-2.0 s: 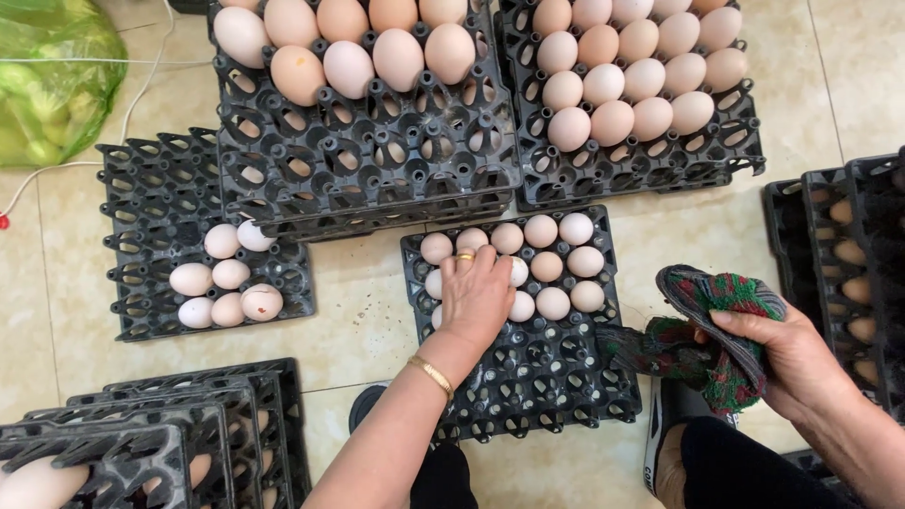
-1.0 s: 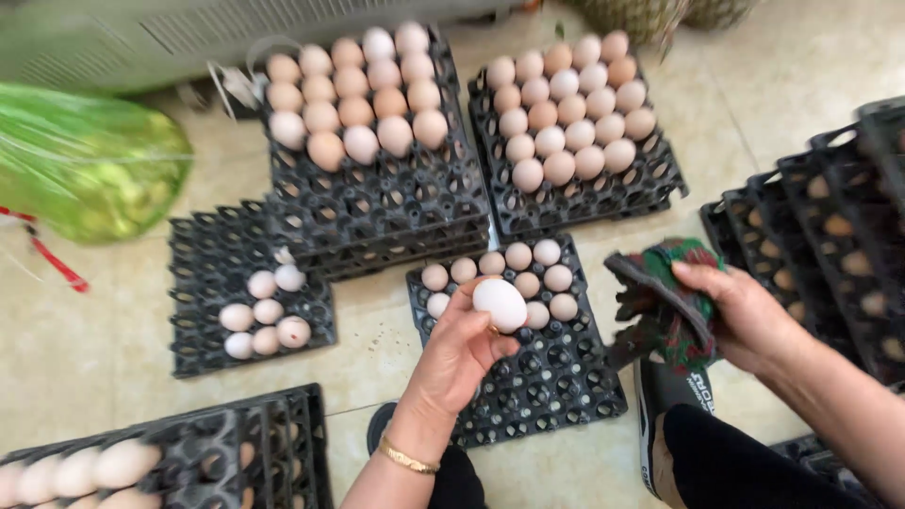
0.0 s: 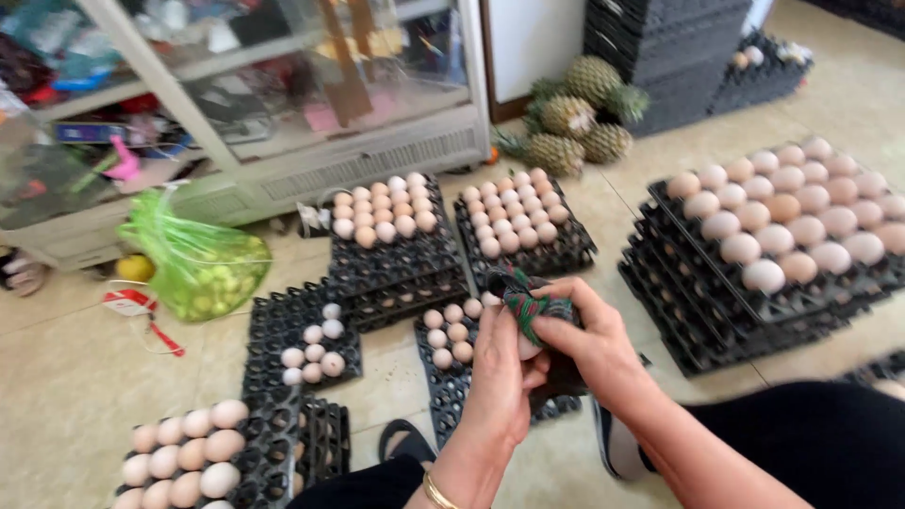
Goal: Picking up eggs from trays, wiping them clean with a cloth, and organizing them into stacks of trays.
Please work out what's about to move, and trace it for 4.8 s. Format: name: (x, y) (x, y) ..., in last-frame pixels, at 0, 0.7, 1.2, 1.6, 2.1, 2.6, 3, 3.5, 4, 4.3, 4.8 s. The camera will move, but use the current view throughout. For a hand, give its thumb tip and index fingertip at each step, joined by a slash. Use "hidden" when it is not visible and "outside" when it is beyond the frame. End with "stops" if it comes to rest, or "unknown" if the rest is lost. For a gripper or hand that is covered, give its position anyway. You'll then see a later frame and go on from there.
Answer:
white egg: (526, 342) (495, 334) (496, 351) (503, 353) (499, 353) (485, 355) (491, 355) (494, 354) (492, 351) (494, 349) (481, 342)
green, red and grey cloth: (540, 314) (523, 325) (510, 326) (511, 322) (517, 328) (502, 329) stops
left hand: (508, 306)/(528, 311) (475, 316)/(496, 321) (482, 325)/(495, 324) (483, 331)/(498, 332) (477, 328)/(502, 331) (468, 330)/(490, 329) (473, 330)/(492, 326) (474, 327)/(493, 326) (478, 316)/(490, 332) (478, 312)/(488, 328) (468, 308)/(478, 326)
right hand: (544, 327)/(538, 301) (522, 321)/(520, 313) (509, 334)/(512, 317) (510, 333)/(514, 318) (506, 322)/(505, 316) (495, 339)/(499, 321) (499, 329)/(500, 314) (500, 325)/(500, 313) (494, 336)/(504, 318) (491, 328)/(501, 311) (487, 335)/(500, 315)

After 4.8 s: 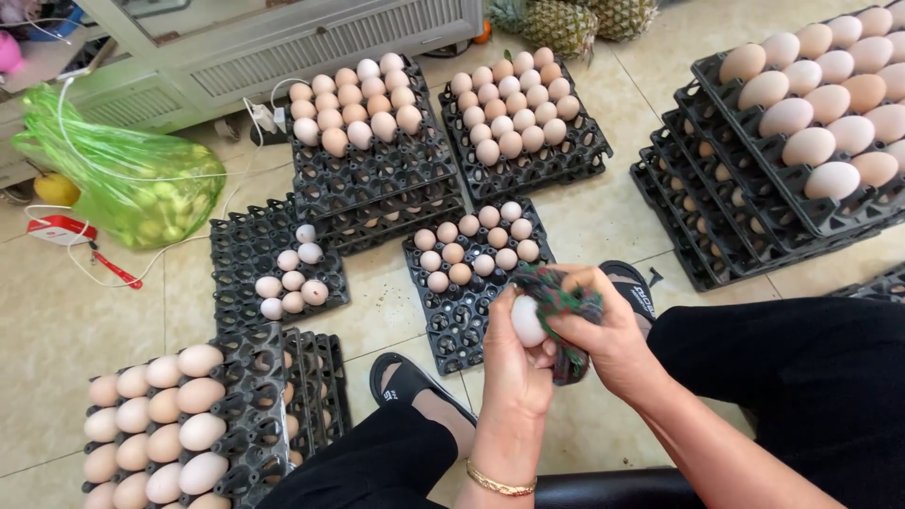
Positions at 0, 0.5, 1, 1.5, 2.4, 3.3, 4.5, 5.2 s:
green, red and grey cloth: (561, 311) (554, 299) (546, 309) (573, 305) (559, 288) (547, 311) (560, 291) (555, 304)
left hand: (513, 280)/(525, 302) (519, 286)/(532, 303) (513, 290)/(525, 306) (513, 303)/(537, 308) (517, 298)/(537, 302) (507, 304)/(528, 305) (511, 293)/(540, 315) (512, 298)/(532, 310)
right hand: (539, 316)/(555, 292) (529, 309)/(547, 285) (528, 315)/(546, 294) (570, 282)/(573, 277) (550, 307)/(550, 282) (540, 330)/(548, 310) (558, 308)/(560, 285) (553, 318)/(545, 296)

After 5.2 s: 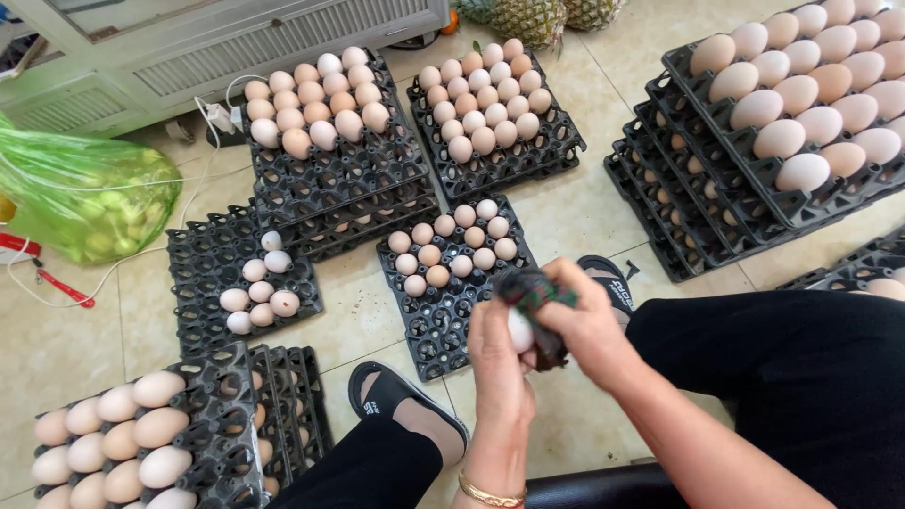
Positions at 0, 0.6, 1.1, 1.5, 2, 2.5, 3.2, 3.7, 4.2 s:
white egg: (519, 329) (519, 327) (519, 326) (518, 307) (523, 307) (527, 310) (536, 315) (535, 313) (541, 318)
green, red and grey cloth: (537, 303) (525, 317) (537, 295) (582, 283) (571, 288) (569, 287) (560, 275) (559, 281) (569, 288)
left hand: (493, 298)/(514, 309) (491, 299)/(512, 306) (494, 299)/(514, 307) (532, 321)/(515, 284) (551, 334)/(524, 285) (554, 332)/(528, 289) (562, 335)/(533, 296) (553, 338)/(531, 295) (557, 341)/(536, 301)
right hand: (535, 317)/(527, 295) (536, 327)/(519, 294) (529, 306)/(533, 284) (595, 265)/(589, 238) (567, 279)/(570, 260) (563, 287)/(563, 265) (552, 292)/(560, 277) (557, 287)/(558, 277) (562, 290)/(565, 280)

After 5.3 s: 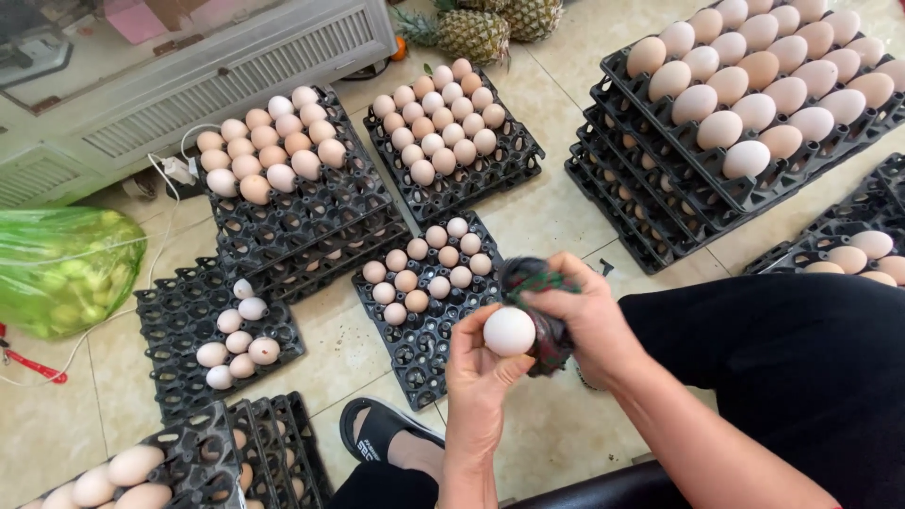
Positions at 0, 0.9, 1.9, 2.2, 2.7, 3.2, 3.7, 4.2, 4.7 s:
white egg: (509, 331) (503, 338) (499, 349) (508, 342) (504, 345) (500, 351) (505, 351) (509, 343) (496, 333)
green, red and grey cloth: (537, 304) (554, 305) (523, 332) (544, 309) (539, 326) (526, 331) (524, 318) (525, 297) (555, 295)
left hand: (531, 364)/(497, 311) (485, 349)/(494, 314) (479, 326)/(524, 325) (477, 323)/(525, 341) (476, 322)/(521, 339) (476, 322)/(521, 333) (478, 322)/(522, 331) (477, 320)/(520, 339) (480, 320)/(516, 324)
right hand: (537, 295)/(537, 282) (551, 306)/(550, 279) (520, 341)/(518, 318) (534, 320)/(527, 292) (530, 338)/(530, 308) (526, 336)/(518, 310) (519, 328)/(522, 312) (519, 300)/(525, 284) (556, 296)/(556, 264)

